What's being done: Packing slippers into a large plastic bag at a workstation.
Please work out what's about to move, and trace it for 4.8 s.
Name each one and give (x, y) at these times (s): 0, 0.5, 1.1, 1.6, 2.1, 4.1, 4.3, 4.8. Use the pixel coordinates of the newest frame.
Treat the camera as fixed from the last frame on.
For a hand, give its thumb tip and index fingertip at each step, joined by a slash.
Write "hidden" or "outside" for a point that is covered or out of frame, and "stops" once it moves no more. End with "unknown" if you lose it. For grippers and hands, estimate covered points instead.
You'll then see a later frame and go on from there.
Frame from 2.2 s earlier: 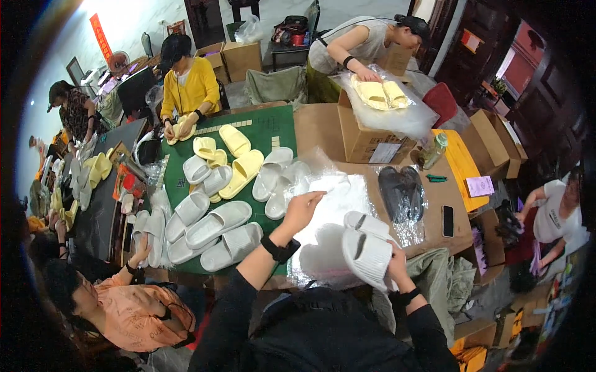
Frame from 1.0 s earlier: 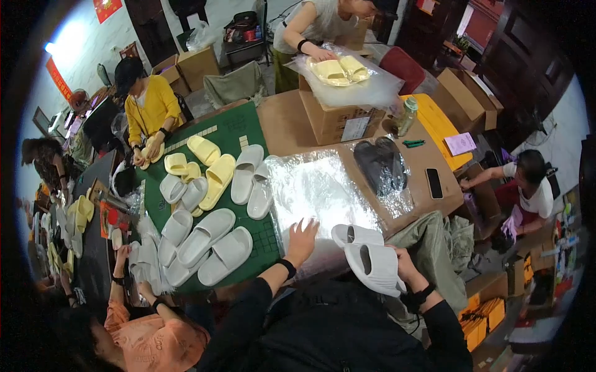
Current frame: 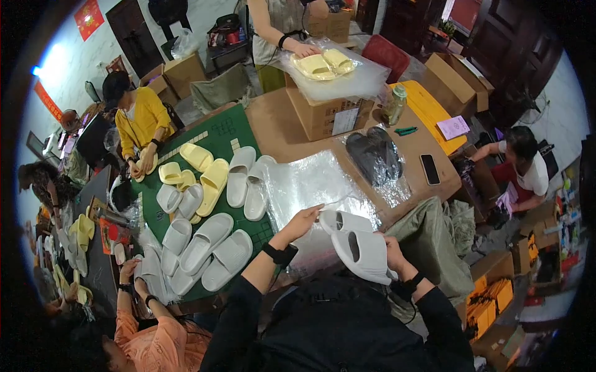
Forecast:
pair of gray slippers: (358, 244) (363, 224) (330, 205) (326, 194) (322, 224) (371, 151) stops
pair of gray slippers: (199, 251) (199, 251) (199, 251) (199, 251) (199, 251) (226, 237) (245, 213) (302, 211)
clear plastic bag: (317, 205) (320, 204) (310, 192) (318, 196) (319, 219) (372, 161) stops
left hand: (318, 212)/(324, 206) (330, 228)/(341, 207) (332, 228)/(350, 211) (344, 247)/(364, 235) (333, 218)/(337, 201) (224, 221)/(219, 220) (233, 215)/(227, 208) (297, 226)/(280, 212)
right hand: (371, 247)/(367, 245) (358, 239)/(353, 228) (336, 229)/(336, 218) (321, 205)/(327, 190) (327, 256)/(319, 228) (355, 209)/(358, 198) (331, 226)/(330, 204) (329, 210)/(328, 196)

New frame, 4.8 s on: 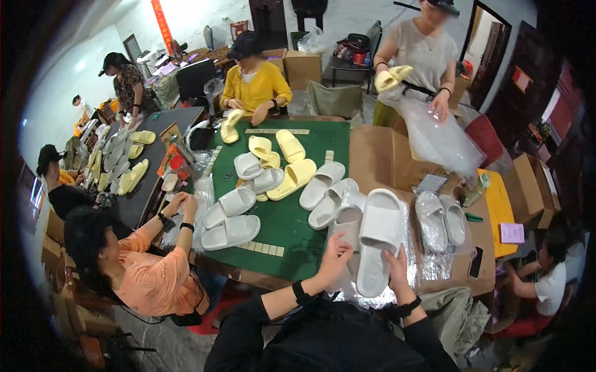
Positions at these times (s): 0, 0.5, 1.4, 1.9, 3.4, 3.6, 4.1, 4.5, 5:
pair of gray slippers: (368, 242) (361, 256) (373, 261) (373, 256) (392, 290) (393, 280) (387, 241) (382, 243) (369, 238)
clear plastic bag: (372, 260) (372, 260) (372, 260) (343, 248) (384, 230) (385, 232) (397, 226) (386, 236) (371, 239)
left hand: (353, 252)/(345, 234) (345, 257)/(342, 241) (344, 289)/(351, 283) (347, 293)/(354, 287) (368, 271)/(374, 259) (375, 275)/(384, 263) (372, 285)/(385, 276) (352, 273)/(354, 254) (356, 271)/(361, 266)
right hand: (385, 253)/(390, 241) (390, 258)/(391, 245) (378, 270)/(381, 260) (378, 255)/(382, 249) (402, 295)/(400, 291) (391, 284)/(391, 275) (377, 261)/(382, 255) (383, 243)/(389, 240) (380, 254)/(382, 244)

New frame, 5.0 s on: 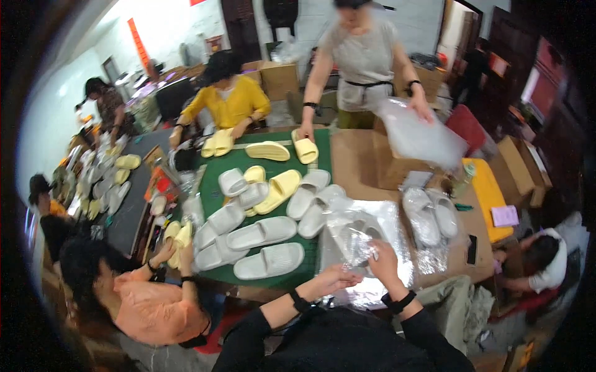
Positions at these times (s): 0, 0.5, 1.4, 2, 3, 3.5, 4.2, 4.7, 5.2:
pair of gray slippers: (430, 216) (430, 216) (430, 216) (426, 203) hidden hidden hidden hidden hidden
pair of gray slippers: (359, 240) (366, 246) (420, 217) (421, 231) (428, 224) (428, 224) (430, 216) (454, 319) (417, 355)
clear plastic bag: (430, 225) (430, 225) (430, 225) (427, 202) hidden hidden hidden hidden hidden
clear plastic bag: (357, 244) (365, 252) (419, 221) (423, 234) (431, 223) (431, 222) (433, 221) (459, 317) (436, 351)
left hand: (351, 273)/(355, 268) (361, 273)/(365, 264) (357, 275)/(361, 272) (340, 296)/(340, 292) (336, 298)/(337, 294) (337, 294)/(338, 292) (329, 293)/(331, 290) (376, 322)/(384, 315) (364, 332)/(373, 331)
right hand: (373, 253)/(373, 244) (394, 261)/(380, 266) (448, 225)/(450, 221) (450, 246)/(455, 241) (440, 249)/(446, 242) (447, 245)/(451, 239) (467, 227)/(463, 222) (493, 348)/(494, 341) outside

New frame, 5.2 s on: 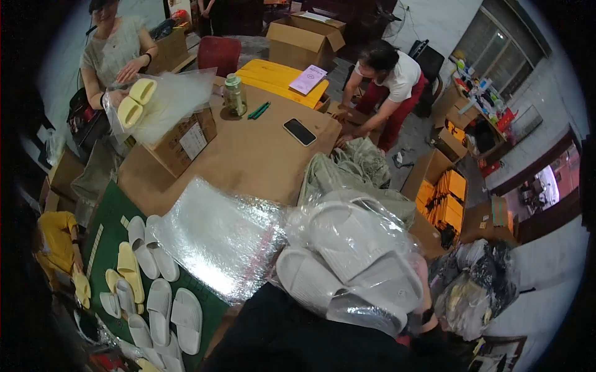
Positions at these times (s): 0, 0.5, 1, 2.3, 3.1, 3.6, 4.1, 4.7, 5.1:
pair of gray slippers: (349, 260) (353, 234) (356, 216) (328, 243) (325, 240) hidden hidden hidden hidden
clear plastic bag: (349, 258) (353, 239) (357, 220) (329, 245) (325, 240) hidden hidden hidden hidden
pair of gray slippers: (174, 316) (174, 316) (174, 316) (174, 316) (174, 316) (176, 316) (130, 216) (130, 202) (130, 202)
pair of gray slippers: (154, 344) (154, 344) (154, 344) (154, 344) (154, 344) (154, 344) (154, 344) (161, 340) (137, 320)
left hand: (304, 274)/(308, 266) (296, 282)/(296, 275) (296, 278)/(305, 278) (311, 274)/(320, 270) (291, 272)/(288, 258) (180, 302)/(168, 314) (124, 216)/(108, 222) (150, 334)/(158, 349) (129, 328)/(130, 325)
right hand: (414, 258)/(400, 254) (381, 253)/(376, 250) (376, 240)/(371, 236) (348, 252)/(354, 236) (331, 236)/(335, 236) (260, 246)/(258, 247) (249, 255)/(249, 256) (239, 260)/(239, 261) (239, 267)/(239, 268)

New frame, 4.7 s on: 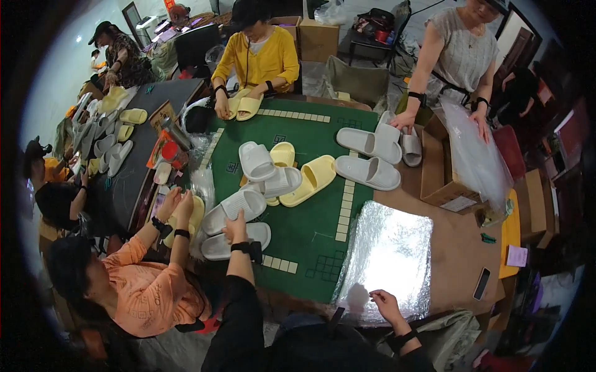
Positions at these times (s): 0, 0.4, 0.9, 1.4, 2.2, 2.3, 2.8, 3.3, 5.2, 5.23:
pair of gray slippers: (235, 226) (258, 210) (327, 148) stops
pair of gray slippers: (268, 171) (268, 171) (268, 171) (271, 200) (291, 266) stops
pair of yellow slippers: (299, 175) (299, 175) (299, 175) (299, 175) (289, 178) (285, 179) (338, 191) (409, 281) (394, 343) (394, 343)
left hand: (236, 213)/(219, 222) (243, 204)/(245, 200) (288, 173)/(263, 166) (282, 205)/(275, 201) (308, 203)/(297, 180) (307, 203)/(294, 181) (342, 241)/(323, 212) (361, 323)/(368, 309) (372, 289)/(372, 287) (373, 286)/(374, 284)
right hand: (372, 295)/(369, 294) (364, 296)/(361, 295) (371, 308)/(370, 307) (369, 306)/(367, 304) (369, 315)/(369, 312) (372, 318)/(372, 315) (367, 298)/(369, 290) (417, 297)/(430, 282) (397, 349)/(395, 341) (396, 350)/(394, 342)

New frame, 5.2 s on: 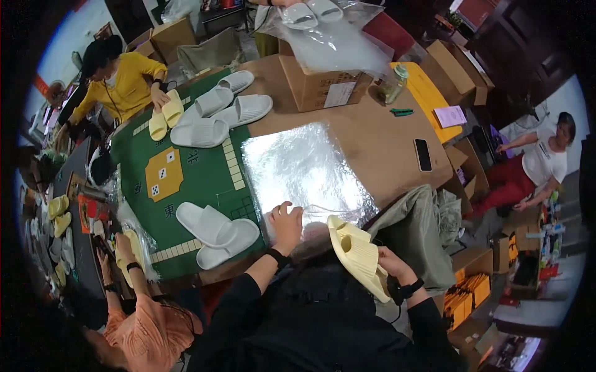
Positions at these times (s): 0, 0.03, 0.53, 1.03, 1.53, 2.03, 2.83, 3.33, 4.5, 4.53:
pair of yellow slippers: (358, 256) (357, 256) (352, 258) (352, 253) (338, 245) (338, 244) (338, 205) (314, 168) (280, 211) (279, 211)
clear plastic bag: (305, 181) (305, 182) (303, 183) (302, 184) (304, 185) (303, 187) (304, 190) (300, 173) (276, 207) (276, 206)
left hand: (299, 215)/(299, 213) (297, 211)/(297, 209) (292, 223)/(290, 220) (291, 216)/(289, 217) (293, 207)/(292, 204) (283, 203)/(282, 199) (325, 232)/(336, 222) (328, 236)/(333, 228) (315, 241)/(321, 232) (315, 241)/(321, 232)
right hand: (368, 260)/(361, 254) (367, 261)/(360, 255) (359, 260)/(352, 251) (361, 257)/(353, 250) (348, 253)/(340, 240) (350, 253)/(340, 238) (336, 216)/(339, 201) (299, 187)/(301, 174) (279, 192)/(278, 179) (282, 193)/(280, 180)

